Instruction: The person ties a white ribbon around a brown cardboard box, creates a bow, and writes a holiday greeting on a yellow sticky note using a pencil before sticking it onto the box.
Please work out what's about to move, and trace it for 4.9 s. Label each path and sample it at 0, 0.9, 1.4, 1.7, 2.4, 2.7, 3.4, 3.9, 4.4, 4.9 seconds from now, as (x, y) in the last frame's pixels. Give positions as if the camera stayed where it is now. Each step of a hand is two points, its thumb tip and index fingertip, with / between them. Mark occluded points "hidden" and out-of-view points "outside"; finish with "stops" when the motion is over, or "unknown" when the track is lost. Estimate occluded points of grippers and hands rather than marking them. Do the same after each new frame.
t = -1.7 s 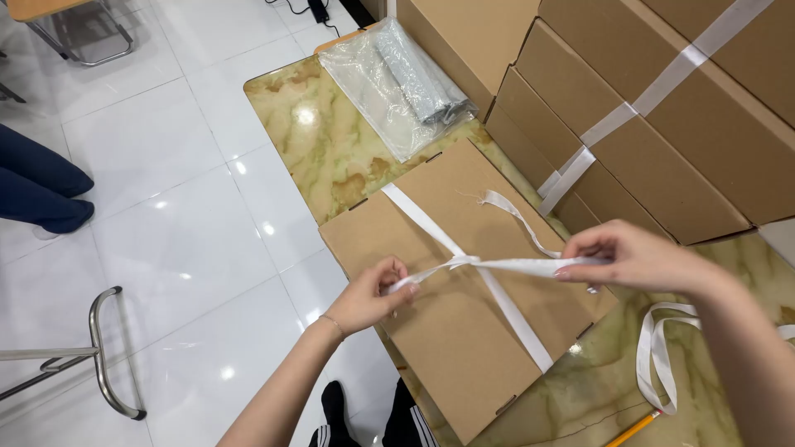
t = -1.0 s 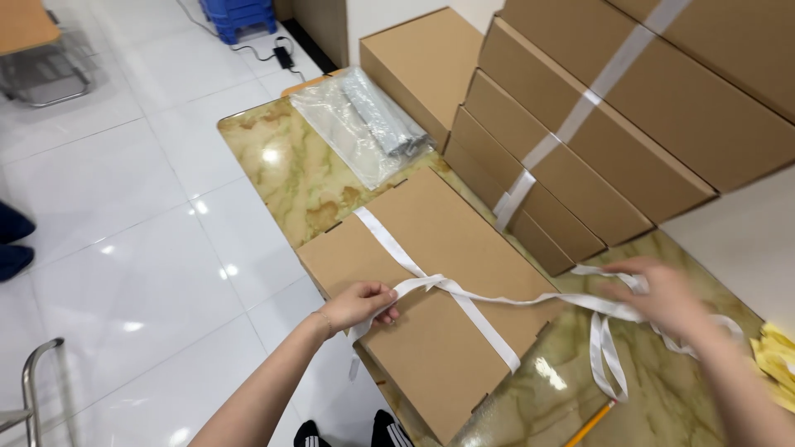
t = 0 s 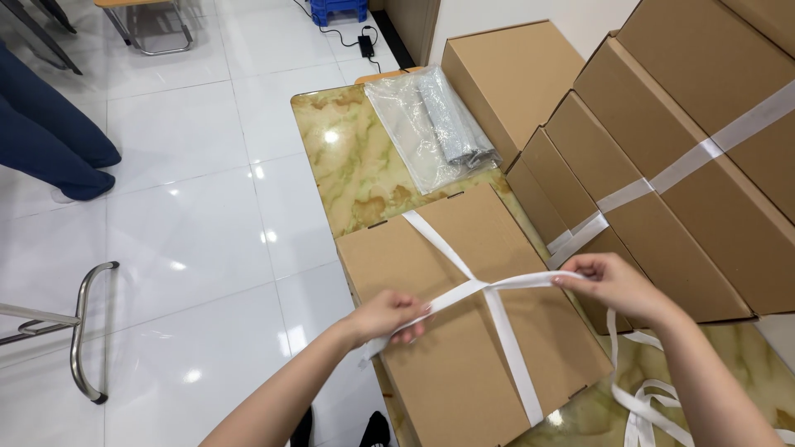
brown cardboard box: (472, 317) (472, 317) (472, 317) (472, 317) (470, 317) (457, 332) (429, 366) (471, 407) (435, 344) (435, 344)
white ribbon: (482, 286) (468, 299) (461, 297) (461, 306) (459, 311) (444, 327) (426, 361) (444, 310) (427, 337) (435, 337)
left hand: (432, 307)/(428, 324) (353, 429)/(322, 366) (378, 346)/(369, 356) (367, 361)/(360, 371) (370, 346)/(370, 354) (352, 361)/(359, 347) (314, 359)/(322, 347) (306, 289)/(325, 273) (297, 292)/(329, 282) (238, 271)/(252, 264)
right hand: (553, 279)/(557, 291) (545, 262)/(548, 268) (551, 268)/(554, 271) (551, 265)/(554, 270) (539, 267)/(534, 262) (529, 296)/(525, 287) (518, 360)/(520, 349) (593, 392)/(572, 358) (558, 414)/(545, 399) (608, 406)/(601, 400)

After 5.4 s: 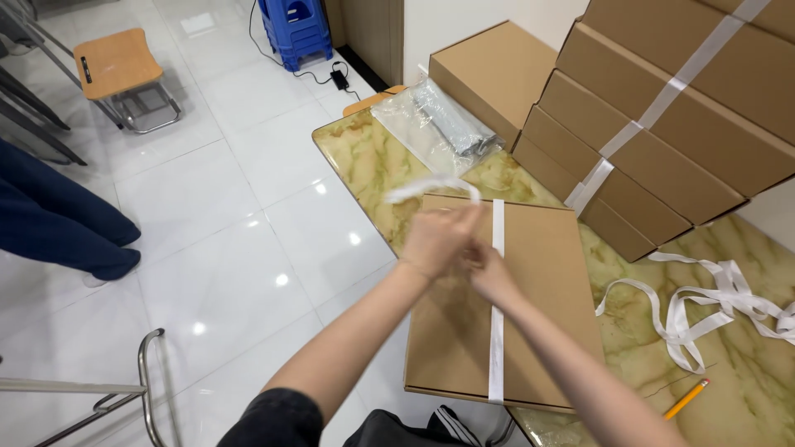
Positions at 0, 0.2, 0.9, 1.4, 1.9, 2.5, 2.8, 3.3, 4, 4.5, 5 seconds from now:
white ribbon: (496, 267) (474, 267) (507, 308) (503, 308) (508, 300) (515, 289) (497, 289) (495, 289) (501, 296) (499, 294) (504, 287)
left hand: (467, 218)/(475, 214) (540, 264)/(554, 265) (573, 297)/(570, 308) (608, 311)/(602, 307) (591, 298)/(577, 299) (532, 270)/(529, 288) (458, 284)/(448, 287) (448, 286)/(438, 286) (497, 285)/(489, 293) (484, 284)/(472, 292) (528, 327)/(527, 293)
right hand: (451, 263)/(453, 241) (486, 274)/(485, 264) (609, 300)/(618, 278) (666, 325)/(645, 305) (651, 300)/(661, 284) (604, 287)/(595, 275) (551, 303)/(545, 301) (493, 298)/(505, 306) (518, 298)/(520, 288) (622, 314)/(626, 315) (661, 307)/(666, 313)

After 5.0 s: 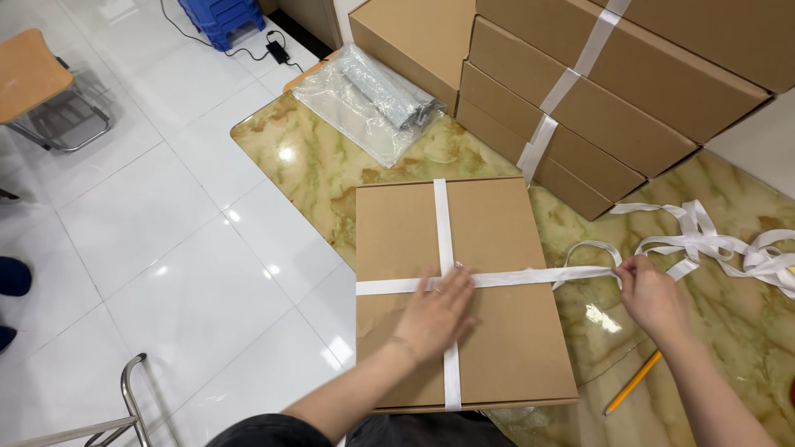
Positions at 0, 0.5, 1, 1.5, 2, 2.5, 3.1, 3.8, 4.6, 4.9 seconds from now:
white ribbon: (455, 276) (451, 279) (443, 281) (457, 283) (450, 295) stops
left hand: (477, 321)/(475, 282) (492, 325)/(484, 281) (504, 321)/(498, 278) (529, 263)/(541, 295) (423, 330)/(425, 341) (413, 342)/(412, 343) (440, 317)/(443, 332) (428, 309)/(423, 302) (332, 312)/(330, 317) (321, 318)/(330, 325)
right hand: (619, 270)/(624, 273) (566, 272)/(573, 290) (597, 300)/(594, 298) (549, 275)/(551, 257) (423, 316)/(424, 288) (432, 344)/(432, 337) (496, 313)/(501, 314) (459, 309)/(458, 309) (536, 289)/(537, 282) (570, 332)/(570, 333)

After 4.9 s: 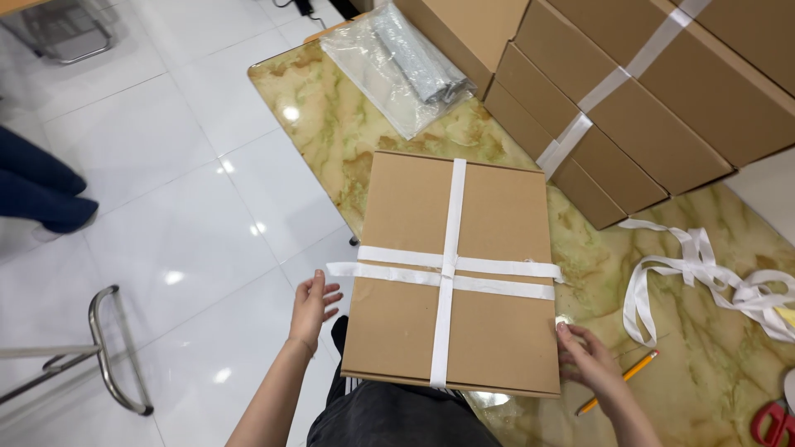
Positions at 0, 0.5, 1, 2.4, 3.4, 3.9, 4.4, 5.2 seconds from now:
white ribbon: (447, 271) (447, 271) (447, 271) (450, 268) (454, 262) (451, 265) (451, 266) (452, 254)
left hand: (318, 272)/(324, 281) (419, 378)/(414, 371) (453, 372)/(442, 365) (339, 257)/(339, 260) (322, 252)/(329, 266) (348, 253)/(348, 270) (338, 252)/(341, 260) (358, 199)/(363, 208)
right hand: (561, 327)/(559, 329) (539, 330)/(532, 341) (545, 336)/(539, 340) (550, 265)/(552, 275) (561, 264)/(556, 273) (546, 265)/(558, 276) (550, 271)/(554, 281) (575, 236)/(573, 235)

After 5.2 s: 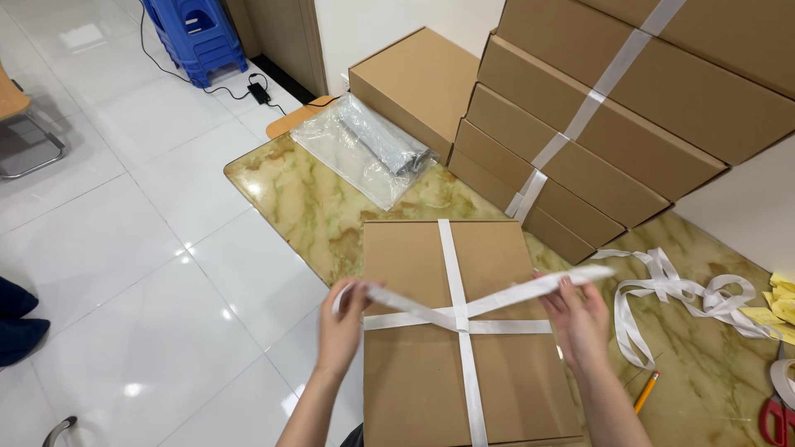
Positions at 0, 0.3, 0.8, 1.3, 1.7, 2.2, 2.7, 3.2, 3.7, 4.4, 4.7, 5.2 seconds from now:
left hand: (362, 284)/(369, 291) (476, 274)/(482, 264) (483, 299)/(470, 270) (466, 299)/(473, 295) (379, 303)/(381, 304) (340, 330)/(346, 341) (342, 339)/(328, 315) (434, 323)/(428, 316) (446, 318)/(449, 323) (456, 288)/(458, 300) (467, 295)/(465, 293) (469, 315)/(468, 295)
right hand: (563, 282)/(561, 281) (484, 272)/(481, 263) (497, 274)/(482, 283) (489, 302)/(474, 295) (549, 307)/(540, 300) (564, 322)/(558, 323) (574, 333)/(590, 305) (481, 322)/(484, 314) (492, 319)/(491, 328) (486, 297)/(480, 305) (476, 294)/(472, 290) (470, 305)/(469, 292)

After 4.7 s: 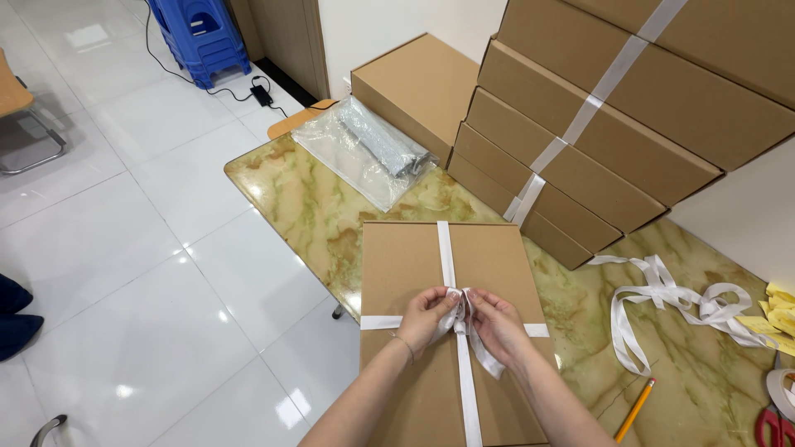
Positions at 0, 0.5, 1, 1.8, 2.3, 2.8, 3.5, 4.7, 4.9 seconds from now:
left hand: (461, 294)/(459, 292) (462, 314)/(462, 294) (466, 303)/(452, 303) (459, 320)/(448, 300) (448, 319)/(452, 313) (449, 321)/(450, 311) (445, 310)/(446, 310) (460, 357)/(455, 355) (453, 372)/(456, 365)
right hand: (469, 293)/(465, 289) (464, 304)/(463, 291) (458, 305)/(462, 296) (460, 301)/(462, 295) (463, 312)/(457, 307) (469, 322)/(459, 320) (467, 322)/(454, 320) (485, 327)/(486, 324) (503, 336)/(498, 297)

